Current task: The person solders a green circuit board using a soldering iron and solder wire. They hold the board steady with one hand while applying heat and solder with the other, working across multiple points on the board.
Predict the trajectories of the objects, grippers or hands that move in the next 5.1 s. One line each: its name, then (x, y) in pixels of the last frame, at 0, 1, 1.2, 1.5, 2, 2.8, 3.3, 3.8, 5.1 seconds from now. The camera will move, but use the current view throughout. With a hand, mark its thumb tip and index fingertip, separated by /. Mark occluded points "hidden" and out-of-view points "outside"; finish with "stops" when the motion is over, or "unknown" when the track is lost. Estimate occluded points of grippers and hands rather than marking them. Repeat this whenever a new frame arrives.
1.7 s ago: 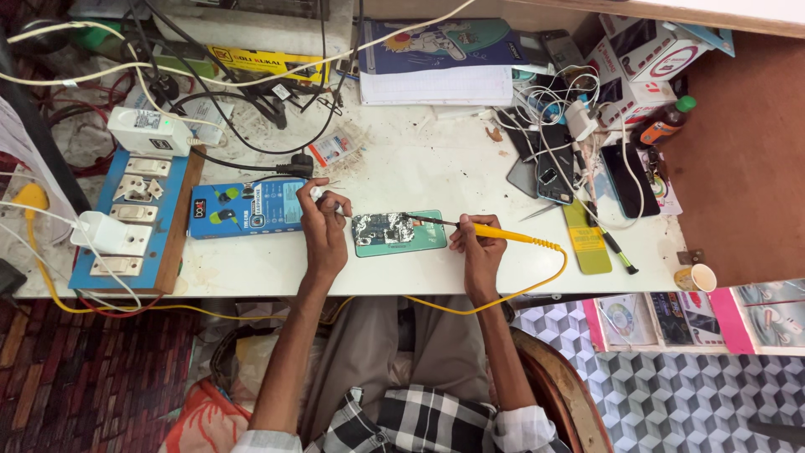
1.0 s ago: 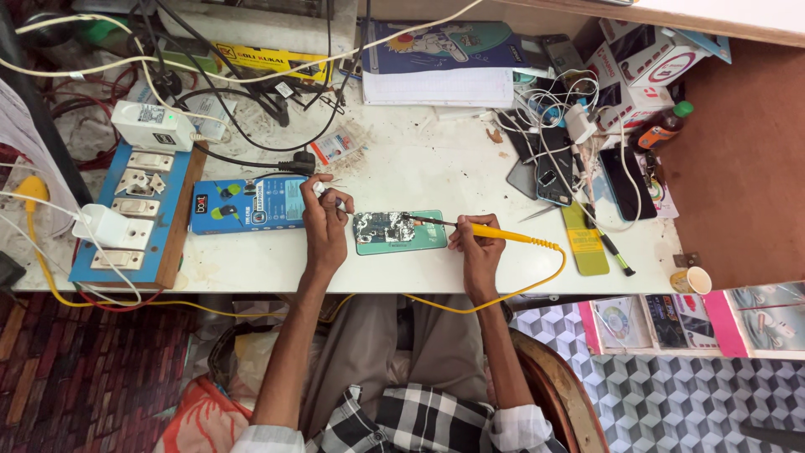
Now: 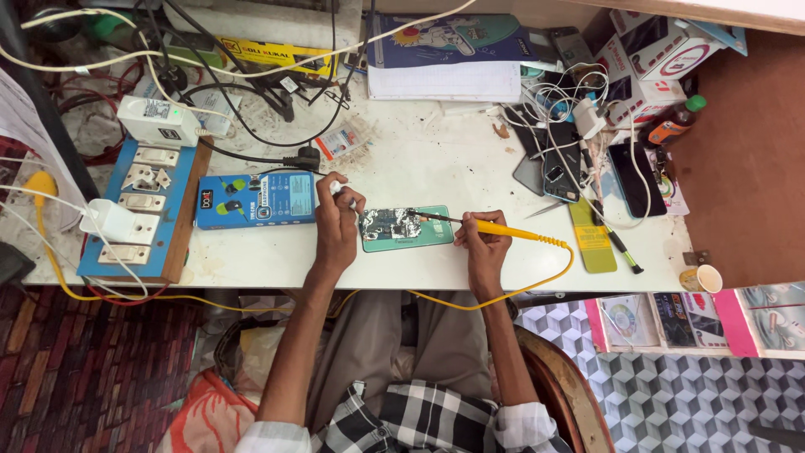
small white solder wire tube: (337, 189) (340, 202) stops
left hand: (345, 195)/(346, 181) (349, 202)/(352, 197) stops

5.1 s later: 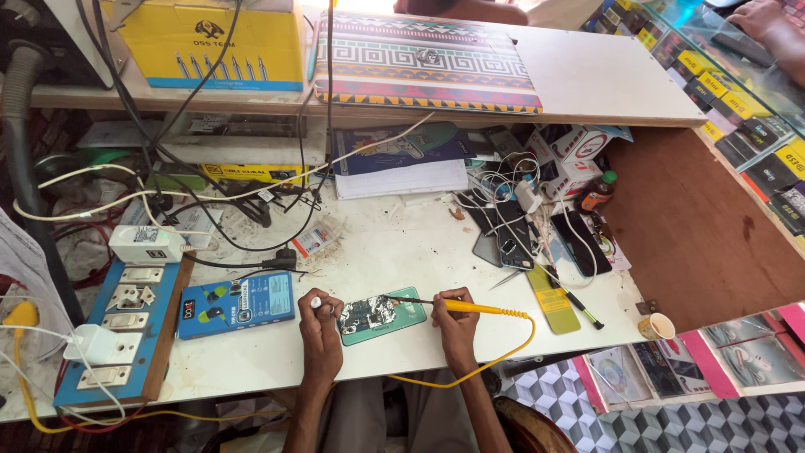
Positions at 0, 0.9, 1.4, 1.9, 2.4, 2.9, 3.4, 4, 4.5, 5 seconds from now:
yellow soldering iron: (458, 306) (476, 300) (479, 298) (472, 308) (464, 307) (470, 306) (466, 304) (462, 325) (461, 332) (454, 330)
small white solder wire tube: (317, 303) (314, 304) (311, 303) (312, 303) (311, 302) (311, 302) (318, 302) (317, 300) (299, 295) (307, 315)
left hand: (325, 303)/(327, 297) (323, 304)/(324, 297) (321, 304)/(324, 297) (320, 304)/(324, 298) (320, 303)/(322, 296) (320, 303)/(323, 296) (326, 301)/(328, 294) (326, 301)/(326, 289) (306, 294)/(307, 282) (324, 308)/(311, 299)
right hand: (437, 296)/(440, 297) (459, 292)/(464, 284) (475, 294)/(466, 291) (456, 292)/(456, 301) (444, 294)/(443, 284) (467, 292)/(446, 279) (501, 300)/(450, 284) (436, 302)/(435, 313) (435, 310)/(437, 327) (429, 309)/(432, 326)

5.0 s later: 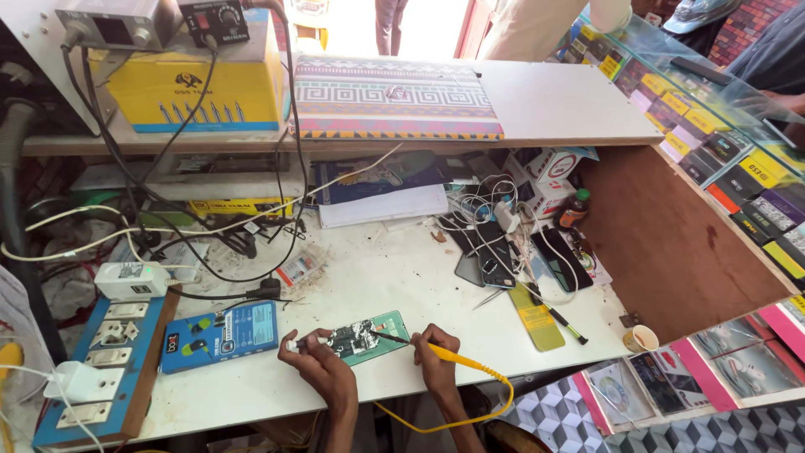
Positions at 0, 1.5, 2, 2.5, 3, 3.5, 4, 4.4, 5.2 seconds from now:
yellow soldering iron: (441, 352) (446, 350) (447, 349) (448, 352) (445, 352) (444, 335) (454, 322) (443, 325) (441, 328)
small white solder wire tube: (293, 345) (281, 303) (292, 312) (286, 328) stops
left hand: (310, 336)/(297, 329) (296, 303)/(292, 293) (305, 312)/(301, 306) (301, 326)/(295, 317) (300, 327)/(296, 313) (299, 325)/(297, 314) (299, 327)/(295, 317) stops
right hand: (416, 333)/(420, 349) (420, 333)/(423, 350) (420, 333)/(421, 349) (420, 337)/(424, 352) (418, 338)/(422, 356) (426, 330)/(429, 318) (436, 311)/(435, 321) (422, 319)/(423, 325) (419, 320)/(421, 327)

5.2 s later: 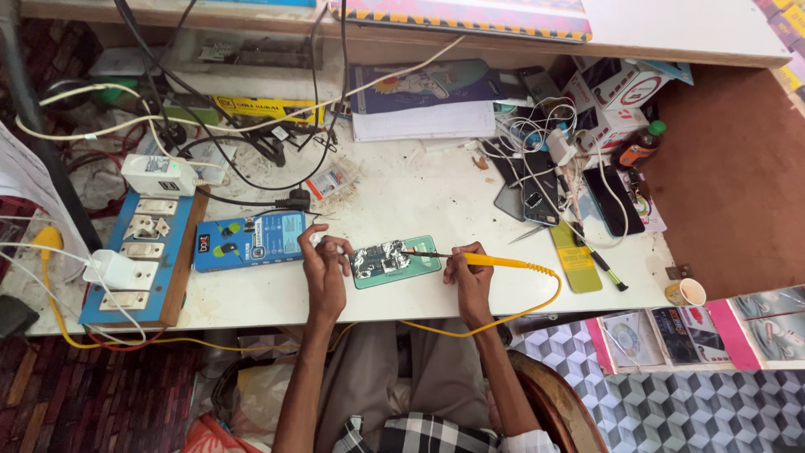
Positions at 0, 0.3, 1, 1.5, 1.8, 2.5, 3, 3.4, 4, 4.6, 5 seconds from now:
right hand: (457, 249)/(458, 256) (466, 247)/(465, 254) (463, 246)/(463, 253) (459, 246)/(458, 252) (454, 247)/(454, 252) (448, 254)/(450, 243) (470, 246)/(467, 238) (461, 246)/(465, 237) (481, 246)/(470, 243) (480, 248)/(470, 255) (477, 246)/(468, 248)

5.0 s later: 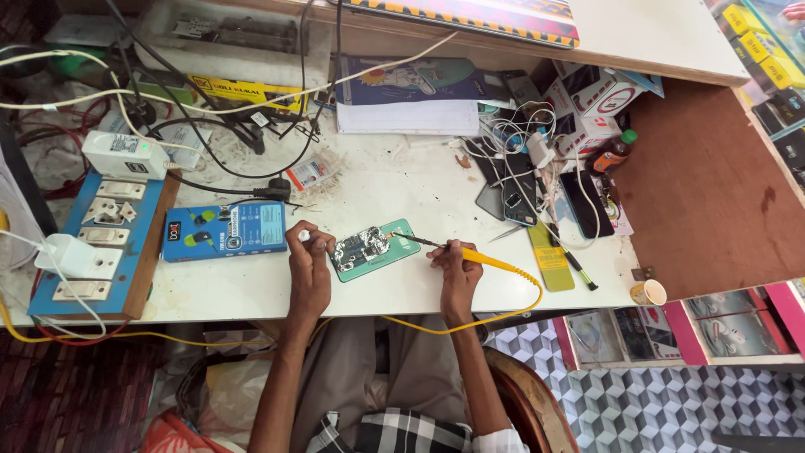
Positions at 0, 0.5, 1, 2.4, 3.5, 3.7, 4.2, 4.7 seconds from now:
green circuit board: (375, 250) (370, 251) (374, 251) (374, 248) (377, 246) (385, 247) stops
small white solder wire tube: (304, 235) (318, 238) (309, 235) (305, 237) (291, 236) (305, 232) (305, 230) (320, 232)
left hand: (320, 238)/(316, 229) (328, 236)/(325, 227) (323, 234)/(320, 224) (320, 237)/(315, 227) (307, 232)/(301, 227) (322, 234)/(314, 226) (321, 228)/(316, 223) (339, 233)/(330, 229)
right hand: (457, 244)/(447, 246) (441, 246)/(438, 252) stops

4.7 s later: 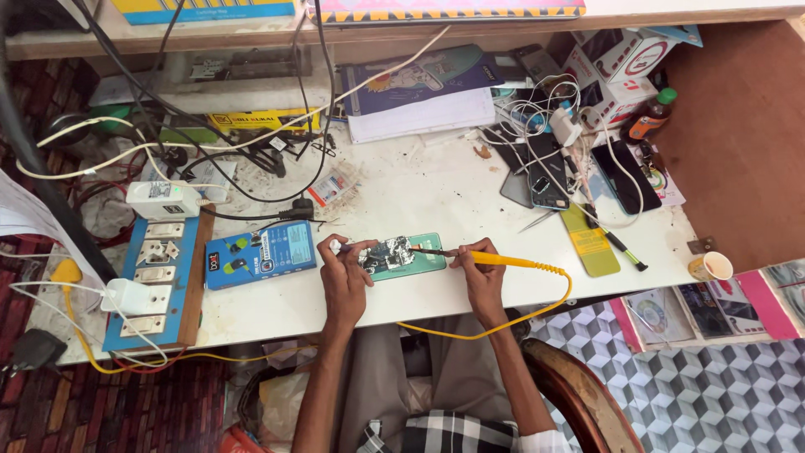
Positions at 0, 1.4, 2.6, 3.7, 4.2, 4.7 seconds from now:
right hand: (462, 248)/(463, 254) (460, 249)/(461, 255) (462, 245)/(459, 249) (457, 253)/(465, 256) (448, 260)/(461, 267) (449, 258)/(463, 266)

